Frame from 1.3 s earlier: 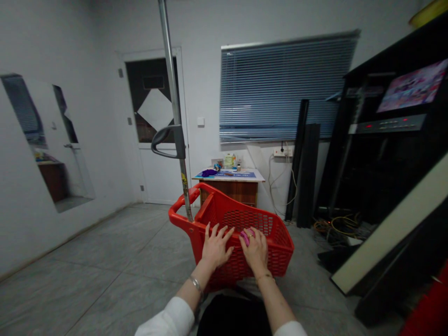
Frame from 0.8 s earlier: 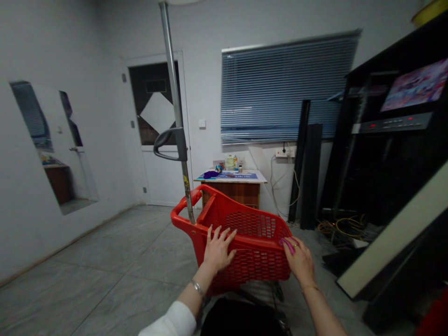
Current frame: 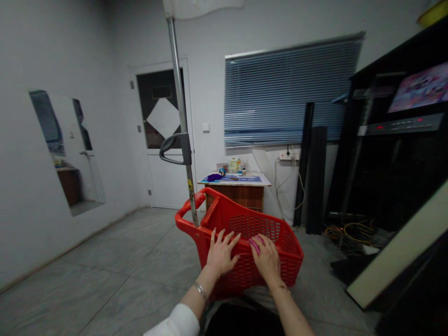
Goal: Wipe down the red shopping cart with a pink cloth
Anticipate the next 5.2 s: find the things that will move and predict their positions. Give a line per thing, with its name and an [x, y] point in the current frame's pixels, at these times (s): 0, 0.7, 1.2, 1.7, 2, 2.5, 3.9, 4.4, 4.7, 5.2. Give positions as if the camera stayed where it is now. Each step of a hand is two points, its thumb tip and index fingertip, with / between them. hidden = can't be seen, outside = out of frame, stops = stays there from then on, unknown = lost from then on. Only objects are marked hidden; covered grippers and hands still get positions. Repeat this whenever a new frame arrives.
pink cloth: [255, 245] [292, 250] [268, 246] [268, 245] [262, 243] [261, 241] [288, 250] [268, 248] [299, 254] [273, 248]
right hand: [254, 244]/[253, 238] [285, 248]/[286, 243] [266, 247]/[264, 240] [264, 244]/[264, 238] [260, 245]/[259, 238] [259, 243]/[259, 237] [282, 249]/[281, 244] [266, 249]/[265, 243] [294, 255]/[293, 249] [263, 249]/[266, 243]

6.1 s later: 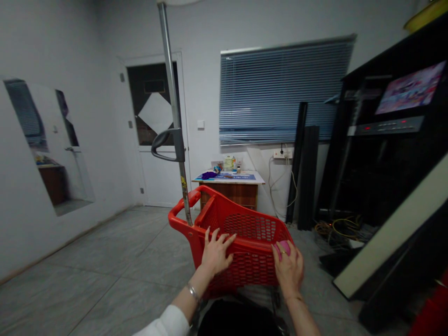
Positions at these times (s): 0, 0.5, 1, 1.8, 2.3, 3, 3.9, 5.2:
pink cloth: [283, 247] [266, 242] [287, 247] [250, 238] [288, 246] [248, 239] [273, 243] [283, 246]
left hand: [234, 254]/[236, 234] [233, 254]/[235, 233] [230, 238]/[228, 224] stops
right hand: [275, 248]/[276, 243] [263, 248]/[261, 240] [281, 252]/[281, 245] [244, 242]/[244, 237] [281, 251]/[281, 244] [243, 244]/[243, 237] [267, 249]/[266, 242] [276, 250]/[276, 244]

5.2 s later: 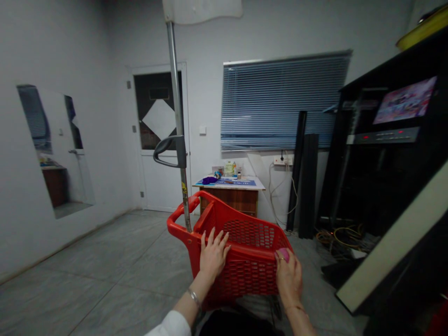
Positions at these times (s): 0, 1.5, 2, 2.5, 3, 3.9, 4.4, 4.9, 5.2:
pink cloth: [283, 255] [259, 248] [247, 244] [277, 250] [250, 245] [253, 248] [259, 249] [283, 254] [279, 250]
right hand: [276, 258]/[276, 252] [257, 255]/[255, 247] [242, 248]/[242, 243] [271, 255]/[272, 248] [245, 250]/[244, 244] [250, 255]/[249, 245] [253, 255]/[254, 247] [277, 257]/[279, 250] [272, 253]/[273, 248]

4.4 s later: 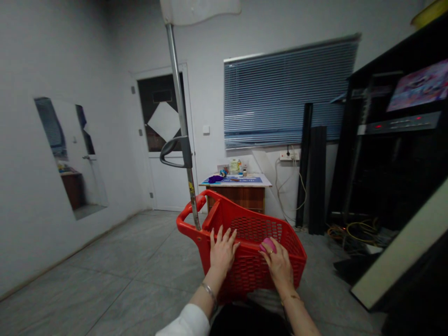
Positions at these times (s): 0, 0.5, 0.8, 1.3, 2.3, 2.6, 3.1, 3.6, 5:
pink cloth: [268, 245] [293, 249] [288, 245] [263, 244] [261, 242] [261, 243] [264, 243] [258, 235] [270, 244]
right hand: [262, 251]/[263, 243] [287, 252]/[289, 246] [281, 249]/[282, 244] [260, 248]/[259, 241] [258, 243]/[258, 236] [261, 244]/[261, 235] [262, 243]/[261, 238] [260, 238]/[256, 229] [269, 245]/[270, 239]

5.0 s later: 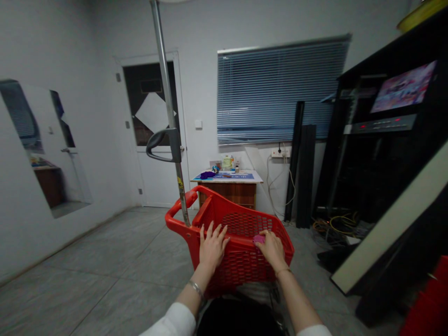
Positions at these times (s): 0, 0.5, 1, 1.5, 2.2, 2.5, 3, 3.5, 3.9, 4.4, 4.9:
pink cloth: [260, 240] [254, 240] [272, 243] [271, 242] [283, 245] [273, 244] [249, 242] [274, 244] [247, 240] [277, 245] [258, 244]
right hand: [258, 241]/[259, 235] [247, 237]/[251, 233] [268, 245]/[267, 237] [266, 244]/[269, 234] [278, 249]/[279, 239] [265, 245]/[268, 236] [247, 244]/[249, 234] [274, 247]/[272, 238] [244, 242]/[245, 234] [273, 245]/[273, 238] [255, 245]/[254, 236]

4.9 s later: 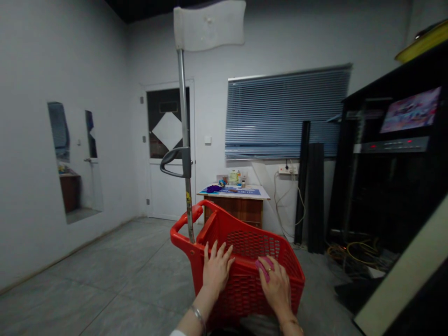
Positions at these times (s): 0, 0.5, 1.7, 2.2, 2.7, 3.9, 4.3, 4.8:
pink cloth: [264, 266] [270, 267] [269, 265] [249, 259] [275, 267] [248, 259] [290, 270] [264, 264]
right hand: [261, 267]/[260, 257] [265, 268]/[265, 257] [266, 270]/[264, 258] [248, 261]/[248, 250] [273, 267]/[274, 259] [244, 261]/[244, 253] [281, 268]/[281, 261] [260, 267]/[259, 256]

